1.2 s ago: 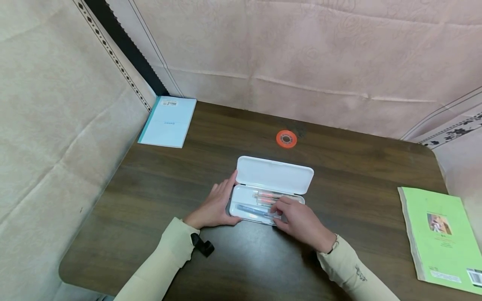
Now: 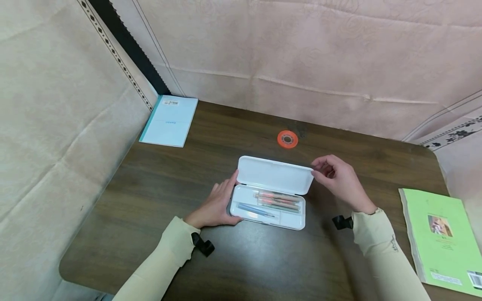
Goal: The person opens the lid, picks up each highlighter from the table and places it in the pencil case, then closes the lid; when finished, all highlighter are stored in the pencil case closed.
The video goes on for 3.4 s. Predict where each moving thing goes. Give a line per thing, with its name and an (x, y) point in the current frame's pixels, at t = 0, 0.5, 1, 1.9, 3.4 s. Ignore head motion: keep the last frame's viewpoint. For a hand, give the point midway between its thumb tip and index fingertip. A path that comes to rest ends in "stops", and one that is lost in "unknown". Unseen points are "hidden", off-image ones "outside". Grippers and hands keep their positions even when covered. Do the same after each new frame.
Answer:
white plastic pencil case: (271, 192) (271, 192) (271, 195) (270, 205) (269, 207)
right hand: (311, 170) (310, 172) (311, 179) (301, 206) (298, 212)

